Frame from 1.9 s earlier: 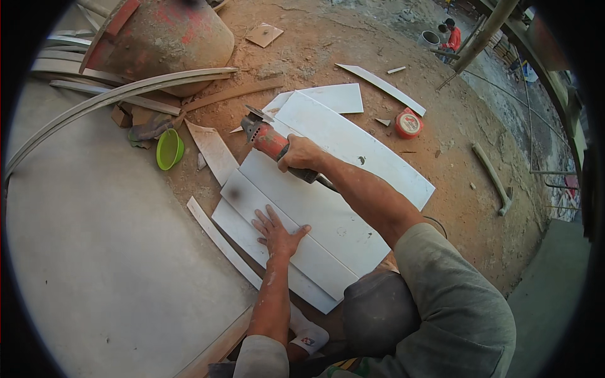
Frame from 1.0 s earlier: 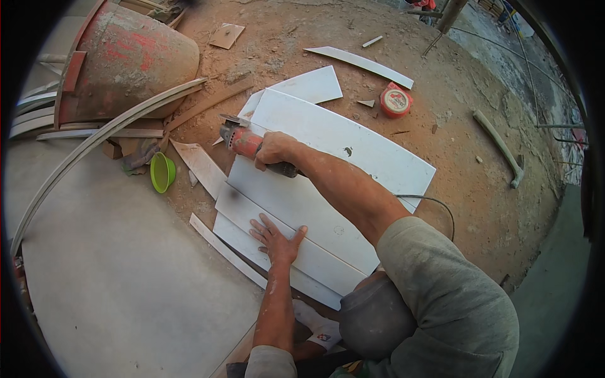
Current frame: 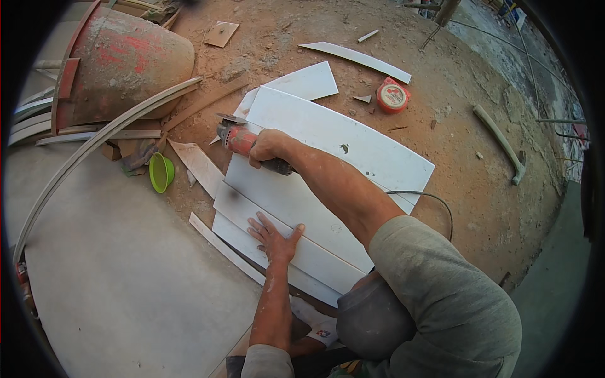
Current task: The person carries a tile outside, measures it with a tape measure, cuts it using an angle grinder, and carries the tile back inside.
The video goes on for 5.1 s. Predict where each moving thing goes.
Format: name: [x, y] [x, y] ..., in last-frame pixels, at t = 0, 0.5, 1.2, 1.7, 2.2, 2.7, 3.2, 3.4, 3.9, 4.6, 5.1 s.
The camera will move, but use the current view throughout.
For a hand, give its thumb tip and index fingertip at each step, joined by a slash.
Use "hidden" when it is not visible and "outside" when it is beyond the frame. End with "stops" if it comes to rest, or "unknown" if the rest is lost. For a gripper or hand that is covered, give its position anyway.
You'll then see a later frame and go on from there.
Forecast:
red angle grinder: [251, 146] [254, 147] [257, 149] [260, 149] [261, 150] [263, 152] [267, 152] [267, 152] [271, 155] [276, 158] [280, 159]
right hand: [260, 166]/[267, 156] [266, 167]/[269, 158] [268, 169]/[271, 160] [269, 170]/[275, 162] [270, 172]/[276, 163] [273, 173]/[280, 165] [276, 175]/[282, 166] [278, 176]/[282, 166] [283, 178]/[287, 167] [288, 180]/[292, 170] [293, 183]/[297, 172]

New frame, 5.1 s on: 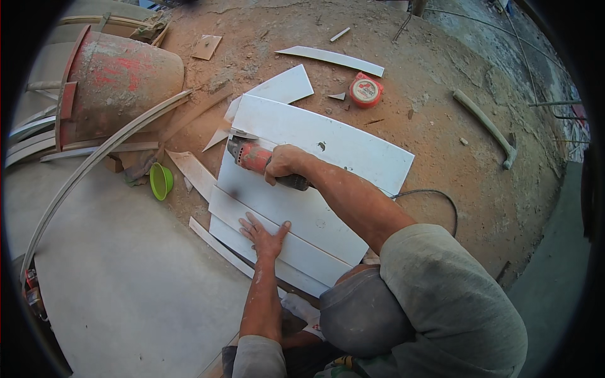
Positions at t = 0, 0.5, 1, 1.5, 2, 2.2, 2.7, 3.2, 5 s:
red angle grinder: [264, 162] [267, 163] [270, 164] [275, 167] [277, 168] [279, 168] [282, 169] [288, 173] [302, 179]
right hand: [277, 182]/[281, 173] [280, 184]/[285, 174] [283, 186]/[288, 176] [288, 188]/[295, 178] [290, 190]/[298, 179] [293, 191]/[298, 181] [294, 192]/[302, 181] [301, 195]/[308, 185] [317, 203]/[325, 189]

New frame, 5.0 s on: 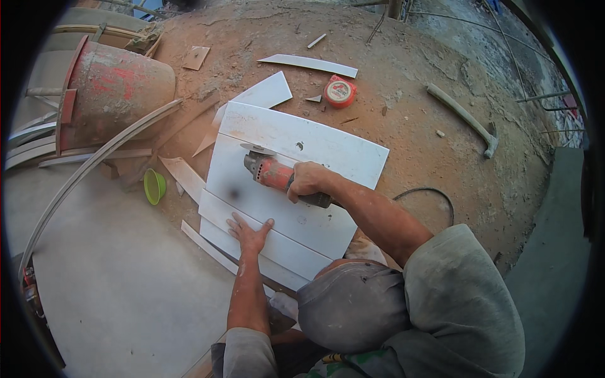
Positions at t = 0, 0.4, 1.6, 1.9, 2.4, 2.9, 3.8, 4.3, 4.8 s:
red angle grinder: [284, 178] [286, 179] [298, 184] [298, 184] [304, 187] [307, 188] [314, 191] [319, 192] [322, 194]
right hand: [298, 200]/[306, 187] [300, 201]/[308, 188] [315, 207]/[322, 194] [314, 207]/[321, 195] [322, 210]/[328, 195] [324, 211]/[330, 199] [331, 214]/[336, 200] [336, 216]/[340, 203] [340, 218]/[344, 203]

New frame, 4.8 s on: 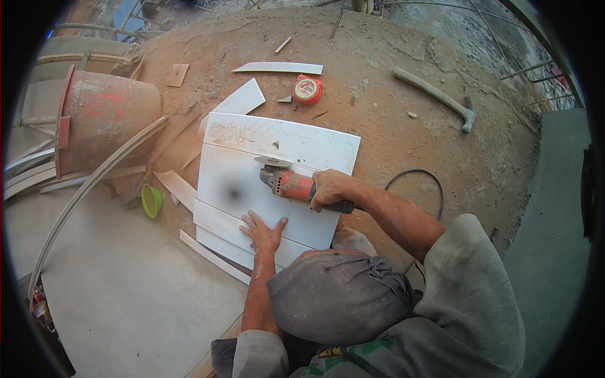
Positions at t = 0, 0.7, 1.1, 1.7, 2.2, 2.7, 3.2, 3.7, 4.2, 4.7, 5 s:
red angle grinder: [302, 188] [309, 189] [317, 192] [319, 193] [329, 196] [329, 195] [335, 198] [338, 198] [346, 200] [349, 200] [352, 202]
right hand: [321, 208]/[325, 194] [329, 211]/[332, 193] [336, 213]/[339, 196] [339, 213]/[341, 196] [350, 216]/[349, 195] [351, 216]/[350, 196] [356, 217]/[355, 197] [359, 218]/[357, 198] [368, 220]/[365, 203] [370, 221]/[367, 203] [373, 222]/[370, 204]

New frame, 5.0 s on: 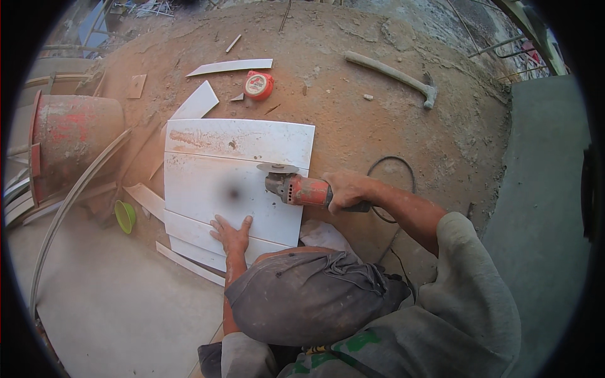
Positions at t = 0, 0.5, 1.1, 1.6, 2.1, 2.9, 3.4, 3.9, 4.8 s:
red angle grinder: [314, 192] [317, 193] [320, 194] [321, 194] [322, 194] [331, 196] [334, 196] [341, 197] [274, 199]
right hand: [338, 210]/[334, 192] [341, 211]/[336, 192] [343, 214]/[336, 193] [344, 214]/[336, 193] [346, 214]/[338, 194] [356, 215]/[348, 195] [359, 214]/[351, 193] [366, 216]/[359, 196] [295, 224]/[298, 198]

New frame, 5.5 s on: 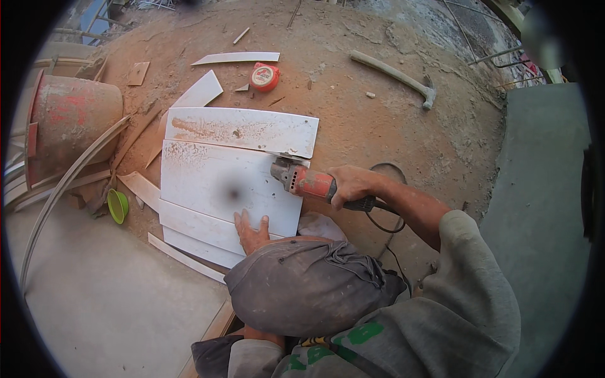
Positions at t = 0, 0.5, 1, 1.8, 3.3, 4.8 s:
red angle grinder: [320, 184] [326, 187] [302, 185] [253, 188] [298, 160] [335, 97]
long white tile strip: [223, 231] [223, 231] [223, 231] [223, 231] [192, 263] [190, 262]
left hand: [264, 219]/[243, 210] [263, 219]/[243, 210] [265, 204]/[249, 197] [246, 208]/[240, 205] [185, 256]/[174, 266] [212, 249]/[226, 254]
right hand: [341, 206]/[335, 190] [346, 209]/[339, 191] [322, 211]/[317, 191] [271, 214]/[275, 189] [317, 187]/[322, 164] [337, 124]/[359, 109]

